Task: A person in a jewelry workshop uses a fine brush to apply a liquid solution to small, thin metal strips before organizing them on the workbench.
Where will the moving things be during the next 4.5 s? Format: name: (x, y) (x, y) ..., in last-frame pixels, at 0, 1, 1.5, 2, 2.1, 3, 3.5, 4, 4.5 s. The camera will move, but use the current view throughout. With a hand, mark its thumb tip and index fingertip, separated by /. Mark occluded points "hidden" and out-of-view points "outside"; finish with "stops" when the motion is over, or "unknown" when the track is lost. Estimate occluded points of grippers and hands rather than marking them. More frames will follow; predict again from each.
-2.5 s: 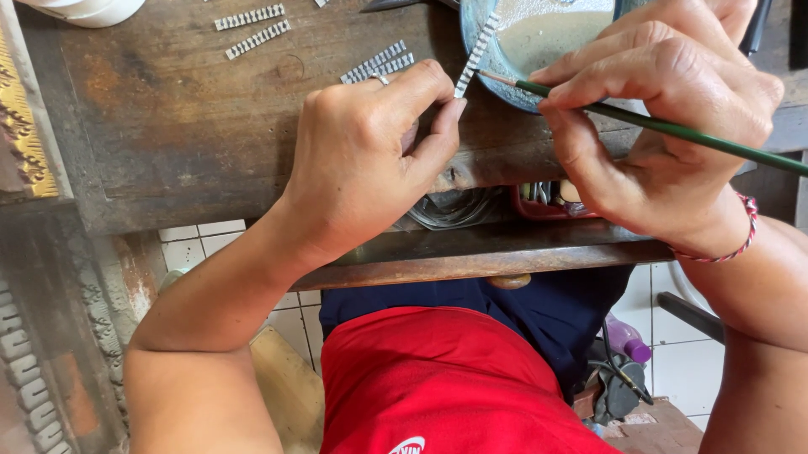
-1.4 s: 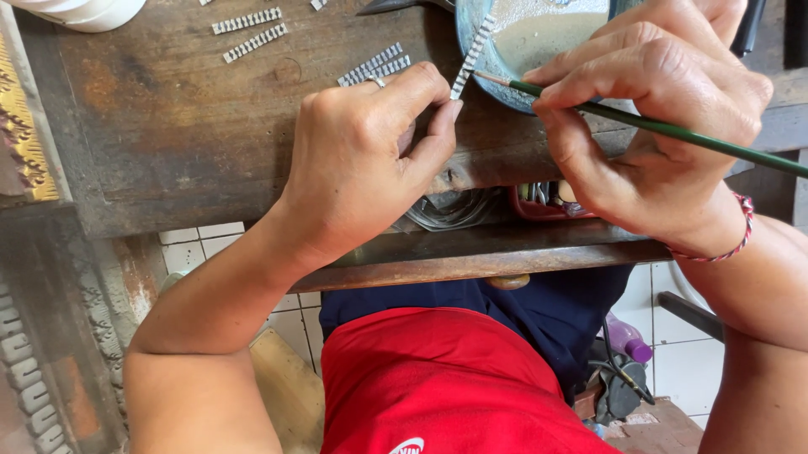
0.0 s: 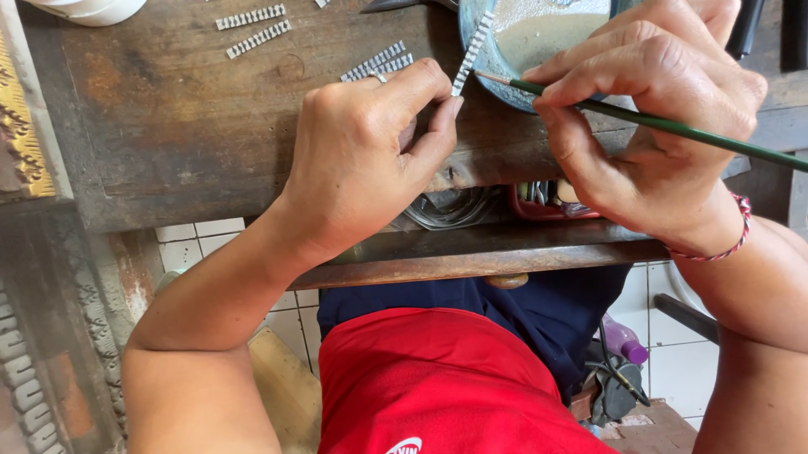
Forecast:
fine green-handled brush: (653, 121) (655, 121) (671, 83) outside outside (726, 9) (669, 92) (664, 96) (663, 103)
right hand: (551, 74)/(556, 108) (552, 78)/(560, 106) (583, 63)/(624, 44) outside outside (644, 22)/(701, 1) (569, 70)/(598, 82) (559, 73)/(582, 88) (555, 79)/(581, 98)

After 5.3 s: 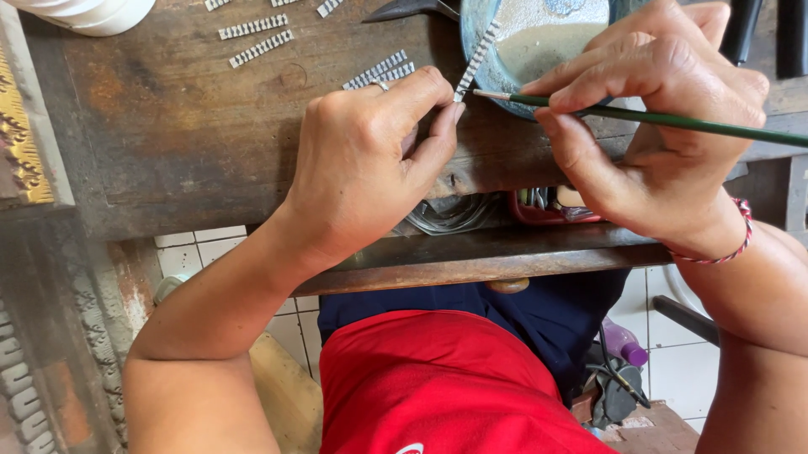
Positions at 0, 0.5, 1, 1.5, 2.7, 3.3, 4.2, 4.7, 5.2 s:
small notched silver metal strip: (477, 61) (476, 61) (476, 62) (476, 62) (475, 62) (474, 55) (505, 119) (495, 119) (494, 129)
fine green-handled brush: (654, 117) (649, 117) (650, 118) (650, 120) (644, 125) (705, 23) outside hidden hidden
left hand: (447, 103)/(439, 118) (446, 105)/(439, 120) (446, 104)/(439, 120) (446, 106)/(439, 122) (445, 106)/(439, 121) (444, 99)/(440, 113) (459, 121)/(458, 133) (451, 112)/(453, 120) (455, 115)/(454, 120)
right hand: (543, 89)/(569, 108) (544, 88)/(566, 107) (545, 91)/(570, 110) (549, 91)/(573, 110) (535, 98)/(563, 113) (659, 29)/(665, 9) outside unknown

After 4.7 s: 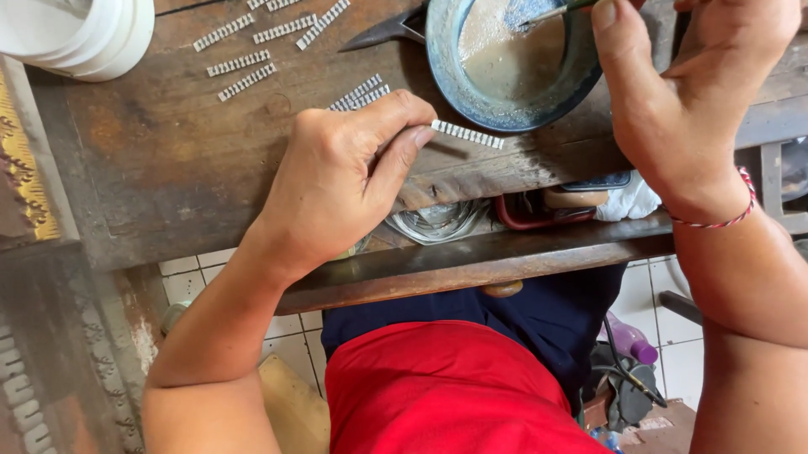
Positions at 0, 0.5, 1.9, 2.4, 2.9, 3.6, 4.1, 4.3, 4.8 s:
fine green-handled brush: hidden hidden (581, 75) (583, 77) (585, 78) (585, 75) (583, 77) (589, 73) (607, 70)

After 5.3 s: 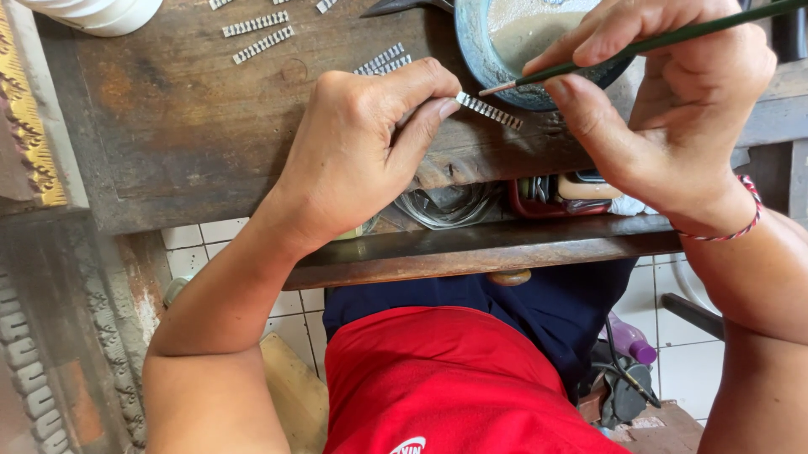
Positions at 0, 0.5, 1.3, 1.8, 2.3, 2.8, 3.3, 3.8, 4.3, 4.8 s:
small notched silver metal strip: (489, 110) (489, 110) (490, 109) (461, 46) (463, 54) (468, 55) stops
fine green-handled brush: (644, 45) (641, 48) (687, 20) (683, 37) (679, 54) (681, 43) (681, 175) (644, 87) (639, 99) (636, 108)
left hand: (451, 98)/(450, 110) (453, 96)/(452, 109) (450, 98)/(450, 109) (418, 62)/(421, 79) (420, 82)/(421, 98) (426, 88)/(423, 102) (429, 90)/(428, 98) stops
right hand: (553, 71)/(594, 55) (553, 71)/(593, 58) (640, 38)/(703, 7) unknown

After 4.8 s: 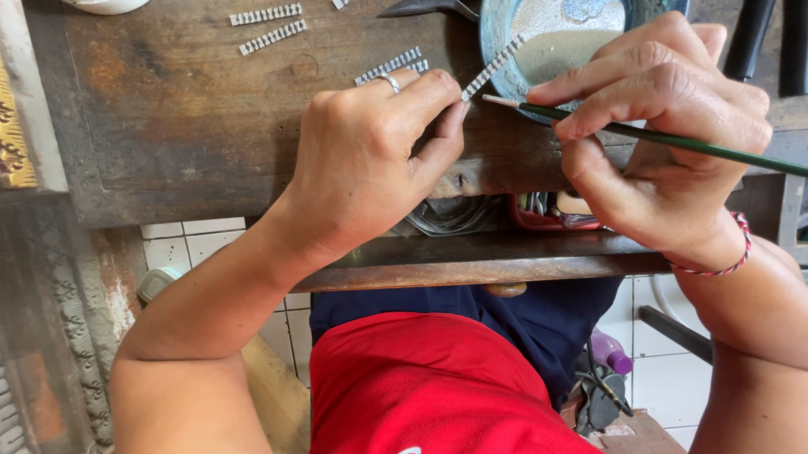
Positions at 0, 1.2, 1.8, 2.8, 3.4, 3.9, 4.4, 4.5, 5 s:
fine green-handled brush: (656, 136) (653, 137) (658, 133) (664, 115) (672, 99) (663, 47) (655, 2) (652, 4) (698, 94)
right hand: (571, 109)/(575, 136) (572, 110)/(572, 137) (577, 104)/(577, 131) (579, 92)/(594, 111) (591, 80)/(615, 88) unknown

